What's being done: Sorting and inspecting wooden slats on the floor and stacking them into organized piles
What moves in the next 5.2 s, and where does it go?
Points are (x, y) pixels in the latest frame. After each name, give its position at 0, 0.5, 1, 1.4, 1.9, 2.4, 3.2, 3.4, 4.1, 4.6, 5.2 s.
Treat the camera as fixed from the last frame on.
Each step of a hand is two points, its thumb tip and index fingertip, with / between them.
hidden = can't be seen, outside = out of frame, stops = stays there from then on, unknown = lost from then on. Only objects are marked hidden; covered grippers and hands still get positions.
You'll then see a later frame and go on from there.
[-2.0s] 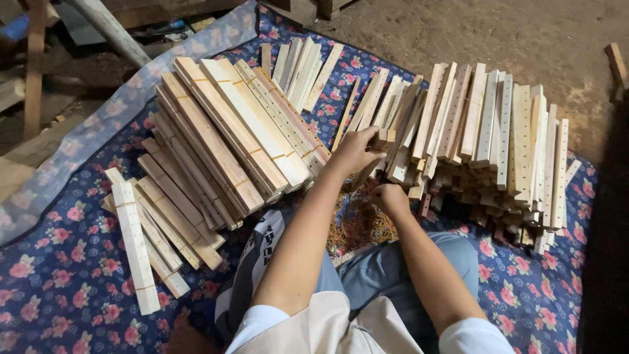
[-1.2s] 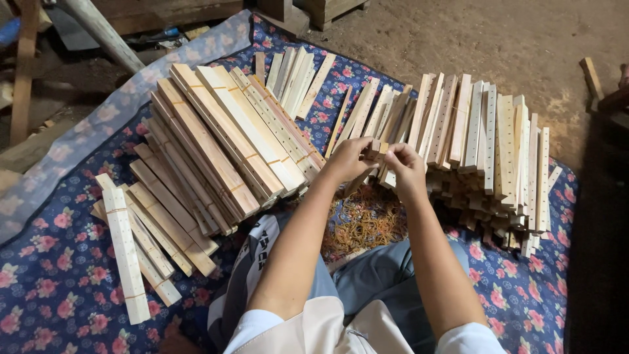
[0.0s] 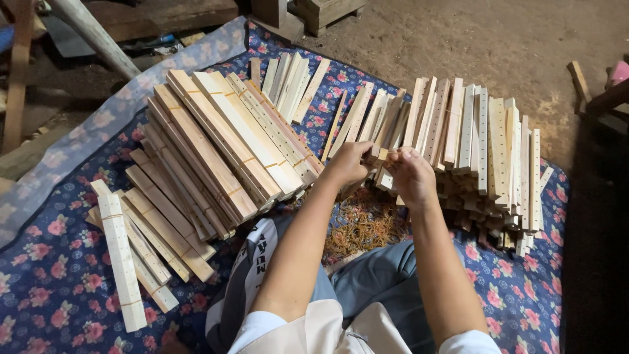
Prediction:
bundle of pinkish drilled wooden slats: (370, 165) (372, 162) (374, 158) (377, 159) (376, 159) (382, 160) (427, 179) (381, 177) (367, 173) (374, 177) (381, 167)
orange rubber band: (389, 157) (389, 149) (386, 154) (393, 164) (387, 166) (380, 168) hidden hidden hidden hidden hidden
orange rubber band: hidden hidden hidden hidden hidden hidden hidden hidden (378, 185) (389, 167) (386, 155)
left hand: (373, 164)/(366, 162) (370, 163)/(381, 147) (376, 160)/(376, 136) (381, 166)/(381, 145) (374, 165)/(379, 134) (367, 175)/(378, 163) (368, 202)/(363, 203) (381, 178)/(387, 156) (383, 170)/(386, 143) (385, 178)/(396, 154) (396, 177)/(390, 136)
right hand: (406, 152)/(400, 153) (395, 152)/(405, 126) (379, 163)/(392, 139) (408, 167)/(426, 143) (376, 149)/(383, 127) (367, 172)/(380, 165) (475, 171)/(479, 157) (386, 173)/(382, 156) (377, 187)/(378, 182) (395, 167)/(399, 160) (395, 172)/(394, 127)

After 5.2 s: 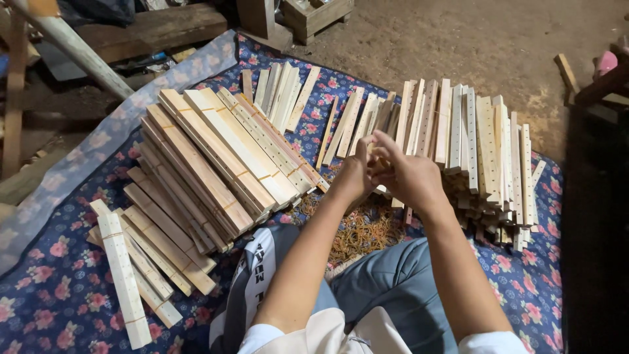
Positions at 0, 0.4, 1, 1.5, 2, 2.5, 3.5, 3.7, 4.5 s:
bundle of pinkish drilled wooden slats: (371, 169) (360, 176) (368, 168) (372, 164) (363, 173) (364, 174) (331, 127) (285, 128) (224, 125)
orange rubber band: (374, 157) (381, 163) (383, 164) (379, 164) (374, 164) (370, 164) (319, 77) (266, 89) hidden
left hand: (387, 178)/(378, 138) (373, 175)/(370, 146) (381, 174)/(370, 159) (370, 167)/(368, 148) (376, 173)/(366, 146) (367, 170)/(364, 151) (352, 159)/(332, 136) (325, 164)/(303, 145) (300, 155)/(275, 151)
right hand: (386, 174)/(380, 130) (382, 171)/(394, 145) (390, 148)/(434, 124) (361, 163)/(373, 145) (374, 154)/(379, 136) (357, 173)/(365, 155) (344, 194)/(351, 169) (320, 176)/(317, 164) (290, 162)/(287, 149)

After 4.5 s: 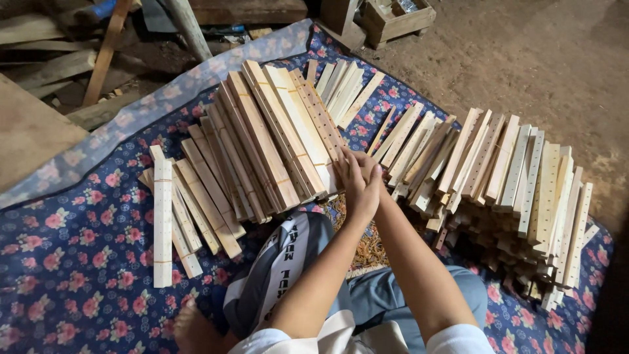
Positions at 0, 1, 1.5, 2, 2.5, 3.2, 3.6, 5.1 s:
bundle of pinkish drilled wooden slats: (318, 118) (348, 138) stops
bundle of pale drilled wooden slats: hidden hidden (456, 170) (439, 191) (448, 187) (427, 205) (424, 208) (439, 198)
left hand: (380, 165)/(350, 154) (400, 253)/(406, 249) (460, 173)/(468, 156) (443, 198)/(450, 181) (448, 189)/(459, 165) (442, 184)/(452, 169) (441, 192)/(453, 179) (446, 166)/(441, 206)
right hand: (357, 167)/(356, 154) (451, 188)/(453, 184) (495, 159)/(514, 141) (484, 186)/(486, 180) (467, 176)/(469, 170) (436, 199)/(429, 196) (424, 240)/(421, 238) (442, 197)/(449, 165)

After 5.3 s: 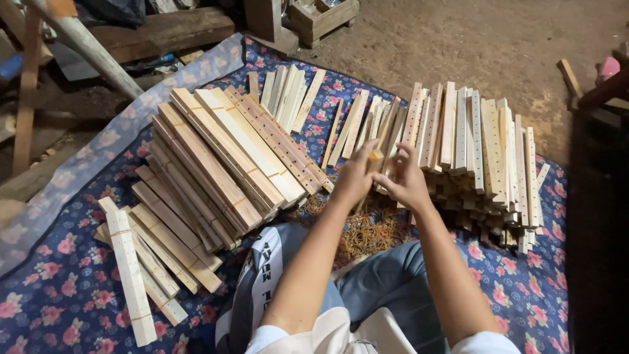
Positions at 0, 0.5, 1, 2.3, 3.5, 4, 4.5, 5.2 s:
bundle of pale drilled wooden slats: (369, 175) (368, 176) (370, 177) (383, 153) (463, 192) (357, 193) stops
orange rubber band: (382, 165) (387, 172) (377, 165) (391, 125) (385, 169) hidden hidden hidden
left hand: (372, 170)/(376, 136) (378, 173)/(374, 148) (378, 173)/(372, 153) (401, 145)/(391, 117) (369, 172)/(345, 153) (376, 189)/(370, 184) (383, 185)/(370, 186) (380, 186)/(368, 186)
right hand: (373, 173)/(395, 144) (410, 179)/(415, 157) (360, 168)/(413, 117) (375, 198)/(368, 189) (564, 214)/(571, 210) (373, 181)/(373, 177) (372, 220)/(372, 221) (376, 224)/(378, 224)

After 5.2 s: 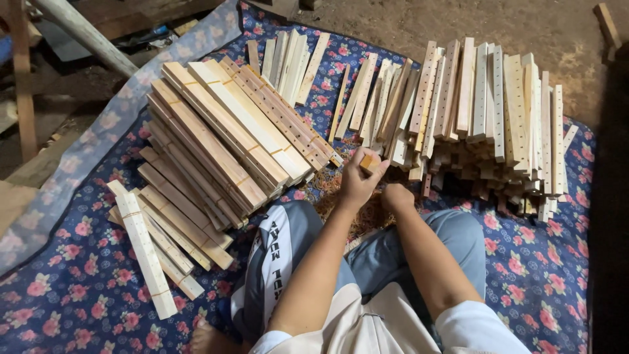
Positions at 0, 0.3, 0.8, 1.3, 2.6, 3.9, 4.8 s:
bundle of pale drilled wooden slats: (367, 167) (368, 160) (391, 166) (399, 165) (382, 168) (413, 168) (442, 170)
orange rubber band: hidden (390, 173) (406, 169) (409, 150) (388, 166) hidden hidden
left hand: (389, 162)/(376, 162) (390, 158)/(377, 156) (396, 161)/(399, 157) (407, 194)/(399, 174) (385, 164)/(388, 159) (423, 185)/(413, 171) (343, 150)/(332, 146)
right hand: (386, 199)/(388, 199) (400, 177)/(400, 170) (421, 170)/(430, 152) (401, 167)/(410, 126) (400, 170)/(398, 171) (401, 174)/(405, 177) (518, 163)/(515, 151)

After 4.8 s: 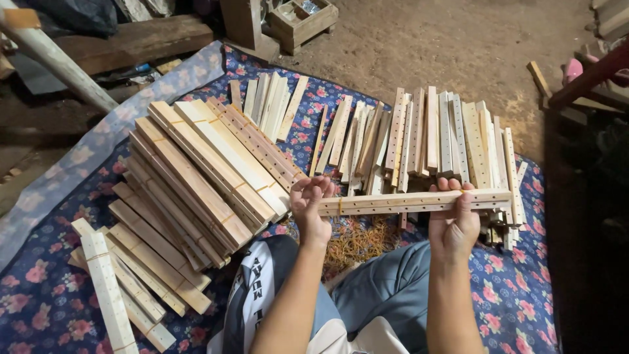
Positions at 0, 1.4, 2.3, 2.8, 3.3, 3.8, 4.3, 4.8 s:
bundle of pale drilled wooden slats: (408, 203) (393, 198) (389, 196) (376, 203) (372, 207) (373, 206) (355, 190) (353, 193)
orange rubber band: (340, 206) (326, 188) (327, 186) (324, 188) (323, 191) (320, 188) (327, 153) (344, 138)
orange rubber band: hidden (449, 200) (443, 198) (428, 213) (423, 219) (426, 221) (390, 241) (360, 240)
left hand: (318, 185)/(307, 181) (328, 192)/(319, 182) (329, 191)/(319, 181) (314, 193)/(331, 179) (314, 190)/(316, 179) (313, 185)/(314, 176) (374, 202)/(354, 172) (358, 210)/(353, 186)
right hand: (470, 195)/(467, 185) (457, 204)/(490, 196) (446, 208)/(450, 204) (430, 221)/(438, 216) (427, 224)/(433, 220) (434, 224)/(451, 220) (389, 244)/(389, 229) (367, 264)/(364, 233)

